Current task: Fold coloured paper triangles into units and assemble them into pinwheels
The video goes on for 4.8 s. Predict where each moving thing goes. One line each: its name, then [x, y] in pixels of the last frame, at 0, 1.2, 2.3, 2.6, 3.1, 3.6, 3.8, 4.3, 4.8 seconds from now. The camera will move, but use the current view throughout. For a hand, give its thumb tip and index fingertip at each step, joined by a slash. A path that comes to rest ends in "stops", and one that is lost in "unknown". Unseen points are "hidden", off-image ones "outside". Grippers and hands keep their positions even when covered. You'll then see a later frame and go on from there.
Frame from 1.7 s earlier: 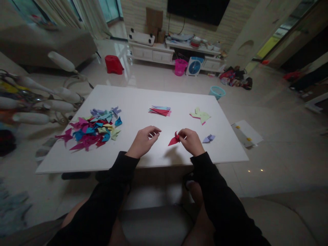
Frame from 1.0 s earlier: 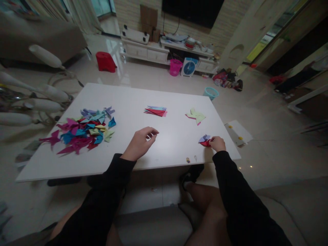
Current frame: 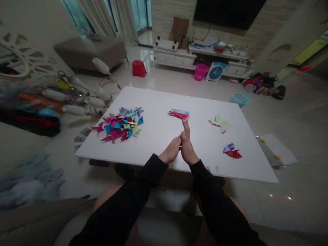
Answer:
magenta origami piece: [113, 136] [113, 136] [113, 136] [113, 136] [127, 136] [143, 135] [149, 135] [184, 144] [185, 139]
right hand: [182, 132]/[181, 120] [191, 130]/[192, 119] [189, 130]/[191, 118] [189, 131]/[191, 119] [190, 131]/[191, 118] [190, 131]/[190, 119] [189, 134]/[188, 124] [186, 147]/[185, 144] [187, 140]/[189, 139]

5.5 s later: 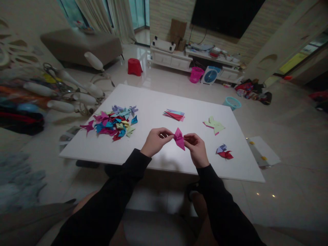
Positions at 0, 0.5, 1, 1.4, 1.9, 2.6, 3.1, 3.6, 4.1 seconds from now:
magenta origami piece: [179, 139] [178, 139] [178, 141] [187, 144] [221, 153] stops
left hand: [175, 136]/[174, 136] [174, 136]/[175, 136] [175, 138]/[176, 138] [172, 136]/[174, 133] [173, 136]/[177, 134] [175, 141]/[178, 140] [178, 139]/[182, 138] [179, 142]/[184, 140] [180, 142]/[184, 140]
right hand: [181, 140]/[185, 137] [182, 141]/[184, 137] [181, 140]/[181, 141] [192, 145]/[191, 147] [226, 156]/[226, 155] [188, 140]/[190, 128] [180, 131]/[184, 118] [183, 132]/[186, 119] [183, 132]/[186, 120]

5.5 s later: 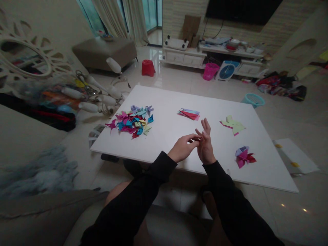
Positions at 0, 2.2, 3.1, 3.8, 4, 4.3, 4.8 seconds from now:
blue origami piece: [121, 126] [132, 112] [204, 138] [198, 137] [197, 137] [197, 135] [195, 137]
left hand: [199, 142]/[204, 139] [140, 119]/[139, 115] [196, 137]/[200, 138] [194, 136]/[193, 128] [196, 140]/[196, 134] [196, 141]/[197, 135] [193, 142]/[197, 139]
right hand: [203, 131]/[205, 118] [192, 143]/[190, 131] [208, 137]/[208, 135] [202, 137]/[203, 134] [201, 138]/[201, 135] [200, 140]/[200, 135] [199, 142]/[197, 136]

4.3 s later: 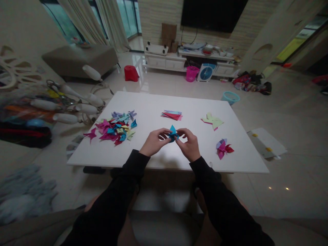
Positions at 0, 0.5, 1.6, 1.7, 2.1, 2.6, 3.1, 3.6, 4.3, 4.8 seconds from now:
blue origami piece: [173, 134] [172, 136] [173, 136] [174, 137] [210, 136] [234, 157] [230, 155] stops
left hand: [173, 139]/[174, 134] [171, 141]/[174, 138] [173, 141]/[176, 136] [173, 140]/[175, 132] [171, 135]/[174, 131] [175, 136]/[178, 133] [171, 138]/[174, 134] [154, 134]/[156, 130] [122, 138]/[120, 136] [102, 138]/[99, 137]
right hand: [176, 138]/[176, 134] [176, 140]/[173, 135] [176, 141]/[174, 142] [177, 140]/[176, 141] [215, 137]/[214, 138] [238, 156]/[238, 154] [227, 145]/[229, 143] [187, 148]/[192, 152] [180, 160]/[186, 168] [169, 153]/[172, 160]

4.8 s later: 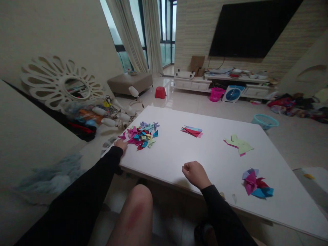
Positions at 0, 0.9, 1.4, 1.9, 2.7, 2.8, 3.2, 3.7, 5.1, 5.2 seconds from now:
magenta origami piece: [123, 137] [207, 155] [199, 149] [195, 146] [200, 147] [200, 148] [198, 147] stops
left hand: [130, 142]/[128, 140] [200, 157]/[198, 155] [194, 150]/[196, 150] [192, 147]/[193, 145] [196, 150]/[199, 144] [198, 151]/[199, 144] [196, 149]/[197, 145] [196, 149]/[197, 147] [195, 149]/[193, 143] [194, 149]/[193, 143]
right hand: [185, 168]/[188, 176] [215, 165]/[214, 157] [199, 150]/[199, 151] [200, 150]/[200, 152] [201, 150]/[207, 147] [201, 150]/[207, 148] [198, 150]/[203, 148] [197, 150]/[201, 148] [202, 149]/[202, 148] [202, 149]/[202, 148]

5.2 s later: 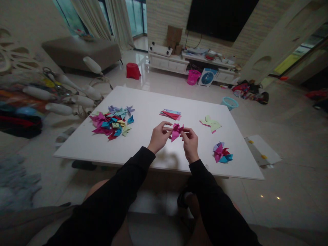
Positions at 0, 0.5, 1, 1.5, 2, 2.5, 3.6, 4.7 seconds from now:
right hand: [181, 131]/[181, 130] [181, 130]/[181, 131] [180, 131]/[181, 132] [180, 131]/[180, 132] [181, 131]/[183, 131] [182, 131]/[184, 133] [179, 132]/[184, 138] [182, 130]/[183, 134]

